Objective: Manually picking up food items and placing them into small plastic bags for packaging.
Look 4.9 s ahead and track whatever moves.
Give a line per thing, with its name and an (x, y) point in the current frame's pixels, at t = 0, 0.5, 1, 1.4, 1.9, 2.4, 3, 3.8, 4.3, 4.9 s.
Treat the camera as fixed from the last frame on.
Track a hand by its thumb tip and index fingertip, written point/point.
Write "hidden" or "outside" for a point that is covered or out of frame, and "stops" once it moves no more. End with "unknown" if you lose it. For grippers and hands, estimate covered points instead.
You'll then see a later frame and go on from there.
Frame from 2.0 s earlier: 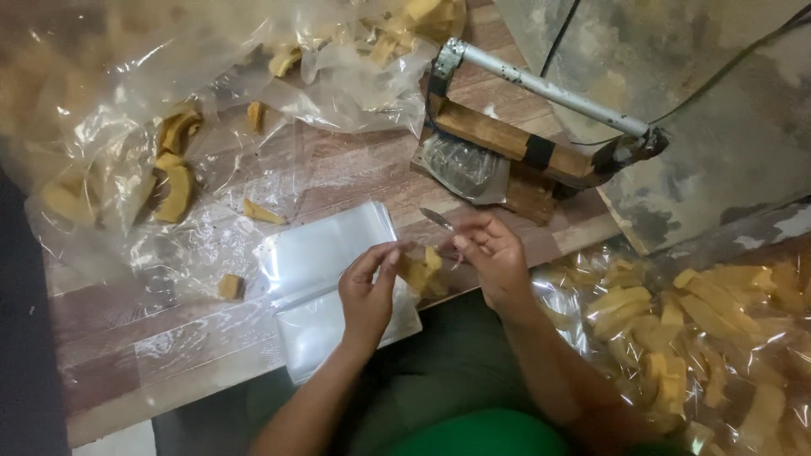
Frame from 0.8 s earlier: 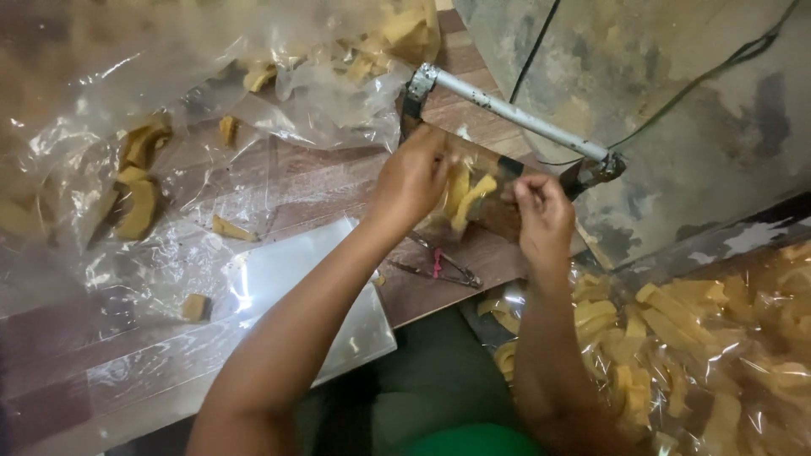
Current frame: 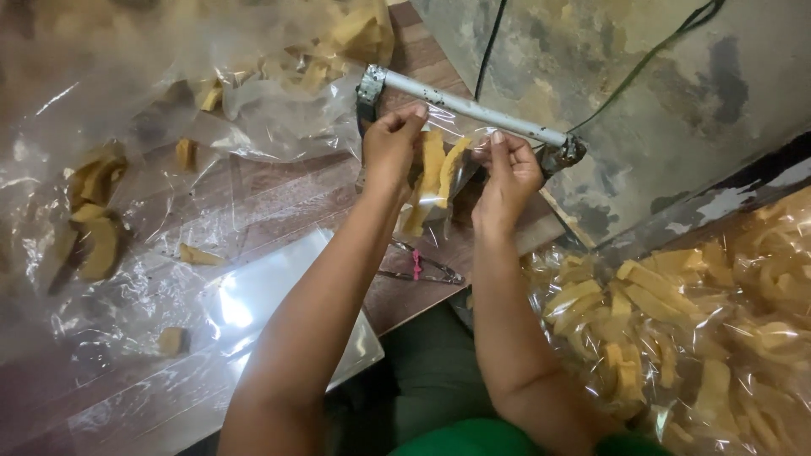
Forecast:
small clear bag of yellow slices: (440, 175) (405, 249) (345, 281) (352, 311) (476, 285) hidden hidden hidden hidden hidden
small clear plastic bag: hidden hidden hidden hidden hidden hidden hidden (267, 296) (285, 301) (322, 352)
left hand: (426, 112)/(425, 111) (408, 209)/(406, 203) (288, 263)/(294, 256) (365, 312)/(337, 283) (431, 313)/(412, 263) (440, 316)/(447, 289) (308, 324)/(283, 296) (260, 318)/(243, 295) (232, 328)/(253, 328) (327, 368)/(332, 337)
right hand: (499, 135)/(497, 137) (407, 201)/(411, 204) (362, 298)/(384, 238) (380, 328)/(379, 280) (474, 294)/(475, 301) (752, 298)/outside (366, 285)/(360, 254) (283, 296)/(277, 295) (334, 274)/(331, 262) (323, 326)/(312, 315)

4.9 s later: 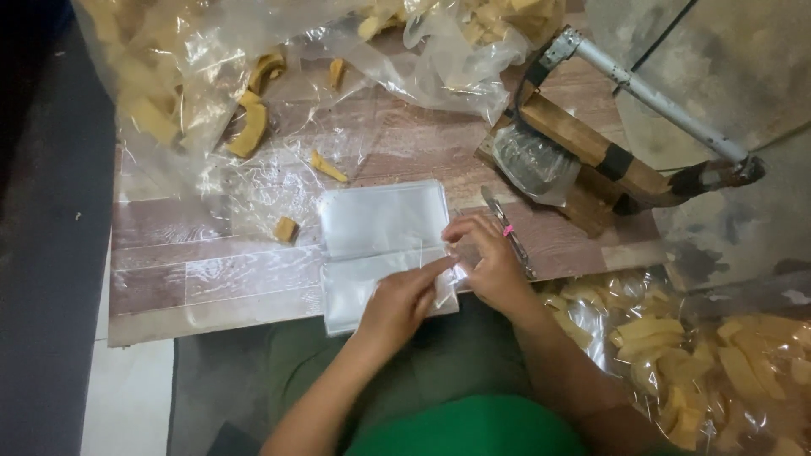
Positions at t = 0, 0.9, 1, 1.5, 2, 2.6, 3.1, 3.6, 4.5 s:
metal tongs with pink band: (508, 232) (440, 195) (407, 180) (298, 135) (430, 165) (482, 199) (458, 215) (395, 110) (371, 49)
small clear plastic bag: (437, 276) (358, 225) (359, 222) (347, 218) (353, 215) (389, 204) (352, 203) (376, 213) (380, 211)
thick curved yellow slice: (251, 129) (251, 129) (251, 129) (246, 136) (375, 136) (414, 169) (346, 197) (379, 215) (387, 222)
left hand: (432, 293)/(448, 267) (377, 245)/(378, 235) (377, 246)/(379, 237) (378, 249)/(381, 240) (374, 240)/(377, 227) (372, 176)/(377, 162) (334, 189)/(343, 179) (353, 209)/(362, 194) (362, 219)/(374, 205)
right hand: (447, 254)/(443, 238) (441, 217)/(445, 186) (414, 199)/(411, 169) (306, 151)/(305, 142) (436, 182)/(437, 162) (495, 219)/(500, 197) (473, 239)/(468, 202) (392, 129)/(400, 97) (375, 60)/(374, 46)

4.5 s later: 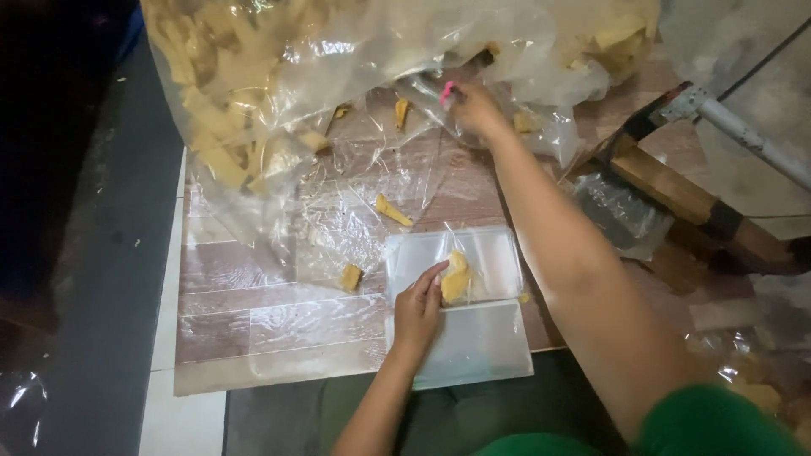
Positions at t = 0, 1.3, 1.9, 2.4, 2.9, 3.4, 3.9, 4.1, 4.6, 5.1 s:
metal tongs with pink band: (440, 91) (445, 186) (513, 255) (592, 370) (571, 355) (571, 364) (592, 267) (463, 224) (355, 164) (528, 263)
small clear plastic bag: (455, 272) (456, 274) (457, 277) (448, 274) (479, 274) (480, 316) (376, 279) (370, 287) (388, 302) (422, 319)
thick curved yellow slice: (455, 277) (458, 278) (460, 286) (449, 274) (477, 268) hidden hidden hidden hidden hidden
slender curved yellow slice: hidden (392, 189) (434, 193) (483, 295) (491, 283) (478, 310) (390, 277) (394, 287) (403, 311) (432, 330)
left hand: (436, 282)/(447, 265) (438, 284)/(449, 266) (433, 279)/(442, 261) (459, 285)/(465, 265) (494, 320)/(509, 303) (488, 344)/(499, 282) (388, 287)/(370, 266) (363, 278)/(381, 276) (398, 320)/(390, 288) (427, 343)/(425, 305)
right hand: (448, 107)/(445, 90) (469, 197)/(451, 168) (513, 247)/(504, 228) (580, 346)/(564, 319) (562, 344)/(546, 339) (563, 351)/(545, 338) (571, 263)/(560, 225) (459, 232)/(455, 195) (371, 162)/(372, 160) (536, 263)/(526, 245)

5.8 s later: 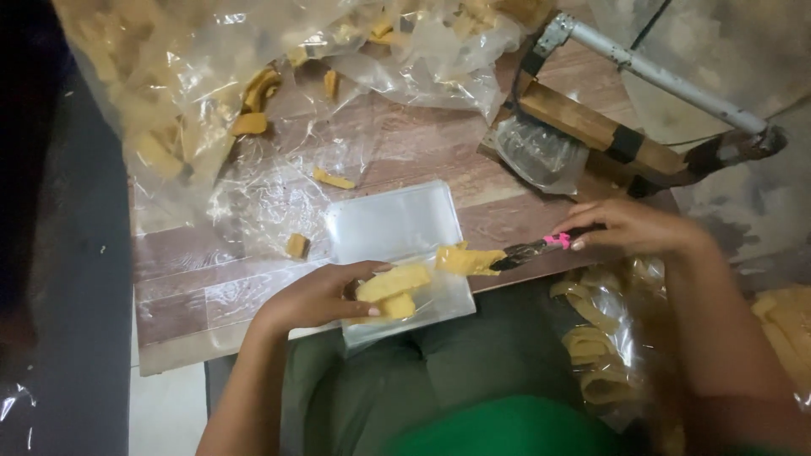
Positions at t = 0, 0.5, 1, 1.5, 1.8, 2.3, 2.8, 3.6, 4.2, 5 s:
metal tongs with pink band: (542, 246) (526, 256) (525, 205) (532, 224) stops
small clear plastic bag: (398, 290) (430, 285) (409, 247) (471, 262) (475, 265) (503, 233) (541, 249) (544, 207) (588, 147) (570, 204)
long flat yellow slice: (469, 260) (448, 283) (402, 233) (465, 248) (467, 254) hidden hidden hidden hidden hidden
left hand: (379, 309)/(394, 274) (401, 310)/(422, 264) (419, 274)/(404, 228) (478, 277)/(465, 230) (482, 273)/(472, 224) (501, 223)/(494, 214) (526, 255)/(526, 250) (536, 181)/(545, 173) (596, 71)/(594, 72) (545, 171)/(543, 168)
right hand: (576, 244)/(549, 237) (553, 251)/(527, 250) (535, 236)/(537, 205) (483, 231)/(486, 225) (511, 222)/(531, 184) (534, 213)/(520, 202) (570, 252)/(558, 235) (597, 202)/(600, 200) (673, 112)/(667, 112) (644, 175)/(610, 184)

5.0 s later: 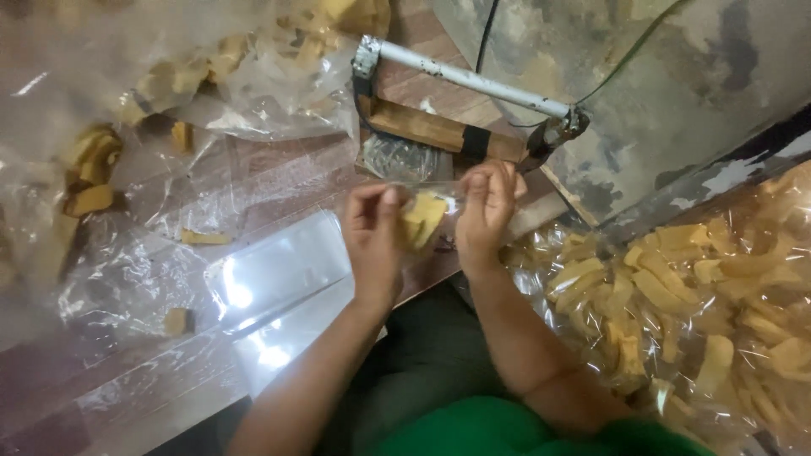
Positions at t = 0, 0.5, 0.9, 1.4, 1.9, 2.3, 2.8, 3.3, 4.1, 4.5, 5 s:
small clear plastic bag: (427, 215) (408, 264) (418, 270) (679, 243) hidden hidden hidden hidden hidden hidden hidden
small clear plastic bag: hidden hidden hidden hidden hidden hidden hidden hidden (298, 281) (289, 277) (311, 327)
left hand: (391, 191)/(390, 187) (444, 287)/(401, 230) (449, 276)/(412, 245) (506, 281)/(488, 228) (499, 290)/(495, 254) (360, 296)/(353, 273) (309, 297)/(298, 265) (305, 290)/(302, 280) (278, 299)/(284, 281) (242, 299)/(254, 304) (300, 309)/(297, 319)
right hand: (483, 174)/(463, 185) (425, 283)/(431, 233) (449, 284)/(445, 243) (675, 269)/(727, 255) (698, 249)/(756, 247) (624, 228)/(687, 208) (625, 213)/(670, 230) (327, 286)/(314, 267) (321, 278)/(303, 265) (336, 251)/(330, 252) (297, 328)/(318, 320)

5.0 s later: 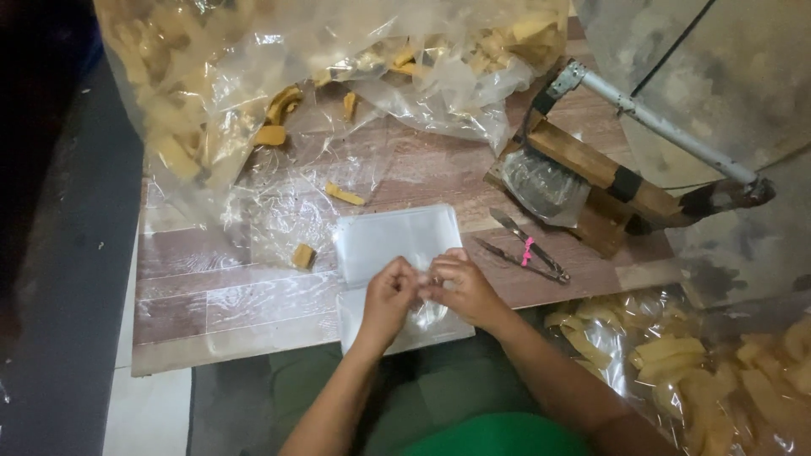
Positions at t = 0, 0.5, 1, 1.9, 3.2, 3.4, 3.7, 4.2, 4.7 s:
metal tongs with pink band: (527, 251) (523, 252) (517, 242) hidden (407, 170) (396, 182) (412, 183) (402, 241) (388, 188)
small clear plastic bag: (427, 298) (412, 255) (387, 241) (357, 246) (362, 248) (299, 245) (283, 240) (302, 258) (313, 251)
short orange-yellow chunk: (270, 136) (270, 136) (270, 136) (270, 136) (270, 136) (354, 176) (365, 168) (363, 243) (323, 248)
left hand: (423, 278)/(418, 285) (392, 278)/(410, 266) (380, 264)/(384, 252) (381, 271)/(387, 258) (369, 256)/(377, 242) (318, 260)/(320, 238) (306, 246)/(304, 228) (355, 250)/(357, 231) (291, 242)/(299, 226)
right hand: (417, 293)/(432, 293) (509, 268)/(524, 229) (513, 264)/(526, 235) (235, 116)/(240, 112) (412, 174)/(418, 178) (397, 188)/(408, 184) (418, 188)/(422, 187) (413, 251)/(420, 241) (400, 201)/(401, 184)

